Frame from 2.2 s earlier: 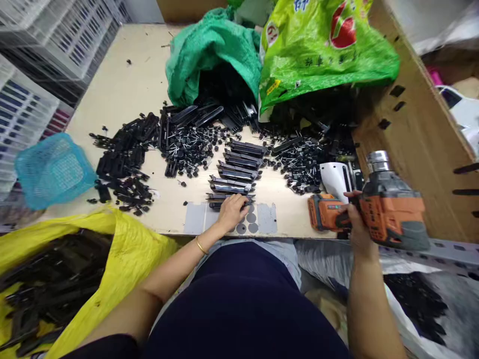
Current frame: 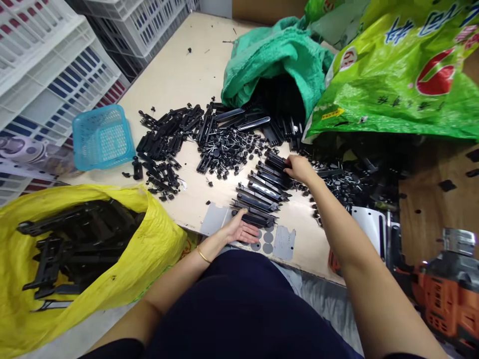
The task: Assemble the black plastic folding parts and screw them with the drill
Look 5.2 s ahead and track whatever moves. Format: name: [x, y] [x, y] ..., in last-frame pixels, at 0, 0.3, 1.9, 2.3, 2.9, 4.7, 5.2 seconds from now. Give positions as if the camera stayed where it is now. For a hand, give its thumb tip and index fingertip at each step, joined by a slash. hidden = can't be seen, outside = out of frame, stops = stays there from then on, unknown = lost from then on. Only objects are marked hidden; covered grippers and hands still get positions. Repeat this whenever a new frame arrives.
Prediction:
bunch of assembled black folding parts: [263, 189] [263, 190] [25, 212] [90, 221] [120, 222] hidden hidden
yellow woven sack: [90, 257] [90, 257] [90, 257] [90, 257] [90, 257] [116, 264] [136, 258]
left hand: [246, 208]/[259, 229] [248, 201]/[261, 219] outside [72, 226]/[32, 245] [129, 183]/[104, 165] unknown
right hand: [285, 169]/[285, 164] [283, 176]/[285, 171] outside/[6, 176] [108, 224]/[119, 208] [153, 244]/[151, 236] [161, 215]/[169, 222] [166, 210]/[173, 217]

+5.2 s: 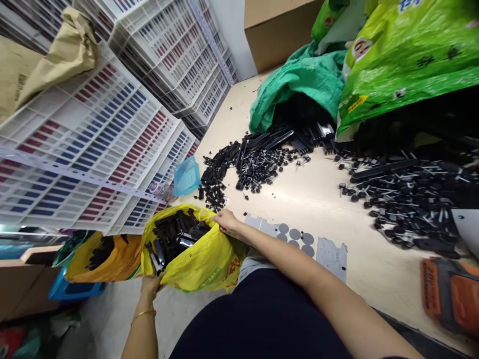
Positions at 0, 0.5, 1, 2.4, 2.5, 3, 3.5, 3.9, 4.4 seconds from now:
yellow woven sack: [191, 249] [182, 253] [169, 253] stops
glossy black plastic cover: hidden hidden hidden [323, 209] [324, 218] [346, 229] [346, 229] [342, 229] [333, 224]
right hand: [211, 218]/[215, 224] [211, 218]/[218, 223] [297, 221]/[300, 230] [308, 209]/[313, 204] [320, 224]/[328, 219] [342, 235]/[351, 232] [342, 236]/[350, 233] [341, 237]/[349, 232] [325, 224]/[334, 222]

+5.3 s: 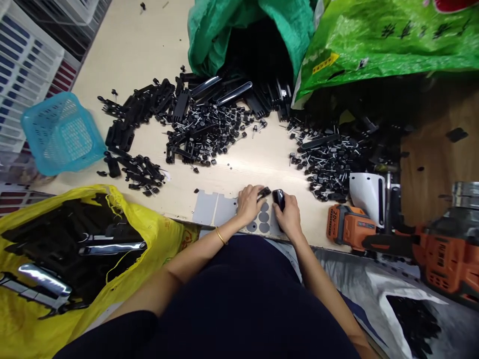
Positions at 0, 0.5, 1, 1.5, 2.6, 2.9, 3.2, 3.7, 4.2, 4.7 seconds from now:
glossy black plastic cover: [279, 199] [280, 204] [279, 204] [279, 205] [266, 195] [265, 194] [263, 191] [274, 200] [277, 210] [277, 218]
short black plastic link: [263, 193] [267, 198] [271, 198] [271, 200] [247, 186] [247, 185] [243, 187] [254, 232] [263, 251] [264, 256]
long black plastic arm: hidden hidden hidden hidden hidden hidden [326, 166] [311, 192] [304, 195] [312, 201]
left hand: [263, 198]/[262, 189] [268, 201]/[267, 195] [271, 200]/[270, 195] [271, 199]/[272, 194] [251, 186]/[254, 179] [250, 185]/[254, 179] [247, 188]/[247, 176] [268, 202]/[265, 199] [266, 215]/[262, 211] [271, 224]/[269, 214]
right hand: [276, 204]/[277, 192] [277, 207]/[279, 195] [276, 208]/[278, 193] [276, 209]/[277, 193] [318, 144]/[320, 134] [366, 111]/[365, 113] [313, 167]/[314, 179] [302, 185]/[292, 191] [300, 187]/[290, 200] [303, 195]/[292, 208]

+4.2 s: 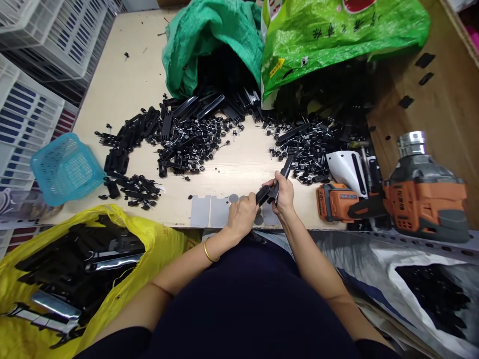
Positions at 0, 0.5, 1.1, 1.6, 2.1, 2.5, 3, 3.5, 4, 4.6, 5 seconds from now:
glossy black plastic cover: [261, 195] [262, 202] [266, 190] [267, 190] [255, 190] [248, 190] stops
short black plastic link: [257, 237] [258, 241] [260, 228] [259, 227] [234, 203] [232, 202] [232, 201] [231, 204] [231, 203] [229, 188] [230, 191]
long black plastic arm: [282, 177] [288, 179] [289, 170] [292, 170] [275, 191] [275, 191] [286, 187] [287, 191] [289, 193] [289, 200] [290, 200]
black-headed metal pin: hidden hidden hidden hidden [277, 160] [272, 173] [262, 193] hidden hidden hidden hidden
black-headed metal pin: hidden hidden hidden hidden hidden [226, 135] [223, 165] hidden hidden hidden hidden
left hand: [255, 204]/[252, 201] [261, 211]/[258, 203] [265, 202]/[263, 193] [264, 202]/[264, 194] [253, 190]/[257, 177] [225, 142]/[232, 141] [226, 166]/[225, 163] [231, 188]/[231, 186] [229, 192]/[230, 189] [229, 196]/[228, 185] [230, 199]/[230, 195]
right hand: [277, 170]/[272, 185] [280, 175]/[274, 190] [281, 167]/[276, 180] [285, 168]/[278, 180] [274, 159]/[277, 160] [272, 165]/[273, 163] [265, 188]/[266, 187] [262, 189]/[265, 191] [265, 203]/[265, 188] [263, 200]/[262, 186] [267, 199]/[263, 185]

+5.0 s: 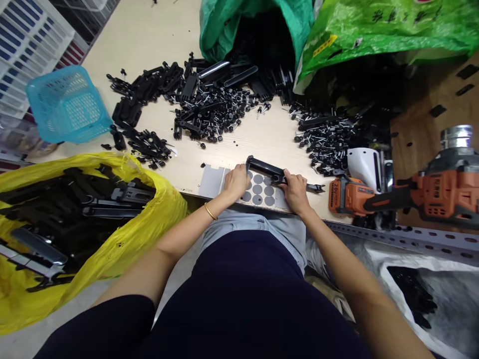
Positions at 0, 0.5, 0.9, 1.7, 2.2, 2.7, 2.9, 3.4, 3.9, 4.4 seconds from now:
glossy black plastic cover: [266, 168] [253, 163] [254, 164] [272, 172] [253, 193] [255, 194] [244, 200] [264, 173] [285, 164] [259, 143]
long black plastic arm: [307, 186] [298, 182] [300, 178] [296, 183] [282, 211] [282, 202] [271, 199] [280, 171] [301, 159] [263, 137]
left hand: [246, 175]/[246, 171] [245, 173]/[244, 165] [246, 171]/[247, 167] [241, 186]/[268, 168] [266, 203]/[283, 194] [254, 199]/[271, 179] [246, 212]/[253, 185] [275, 158]/[274, 144] [303, 163]/[305, 137] [283, 157]/[286, 133]
right hand: [282, 183]/[281, 168] [258, 169]/[251, 151] [261, 168]/[248, 154] [291, 187]/[293, 183] [286, 218]/[287, 211] [282, 206]/[298, 206] [257, 205]/[280, 206] [284, 169]/[276, 189] [285, 145]/[283, 138] [331, 96]/[327, 101]

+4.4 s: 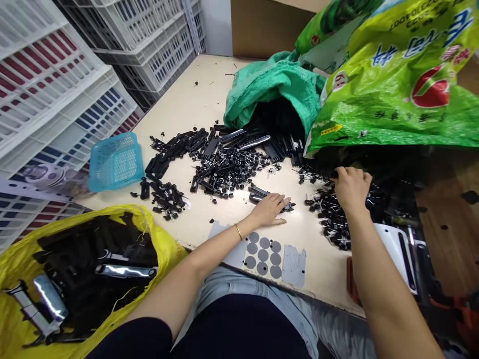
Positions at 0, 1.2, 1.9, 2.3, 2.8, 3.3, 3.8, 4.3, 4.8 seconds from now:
glossy black plastic cover: hidden [276, 236] [277, 239] [277, 240] [275, 240] [276, 241] [276, 241] [272, 248] [271, 244]
short black plastic link: hidden [257, 229] [266, 229] [266, 230] [265, 231] [267, 234] [267, 233] [257, 232] [254, 228]
left hand: [288, 223]/[291, 200] [260, 232]/[262, 228] [267, 234]/[267, 227] [267, 234]/[266, 227] [267, 233]/[266, 227] [271, 231]/[271, 225] [270, 233]/[273, 228] [261, 231]/[265, 225] [257, 227]/[261, 221]
right hand: [336, 171]/[333, 173] [274, 244]/[280, 241] [275, 246]/[276, 228] [275, 247]/[275, 227] [274, 249]/[274, 226] [276, 250]/[276, 226] [277, 251]/[277, 226] [290, 235]/[287, 222] [342, 157]/[346, 155]

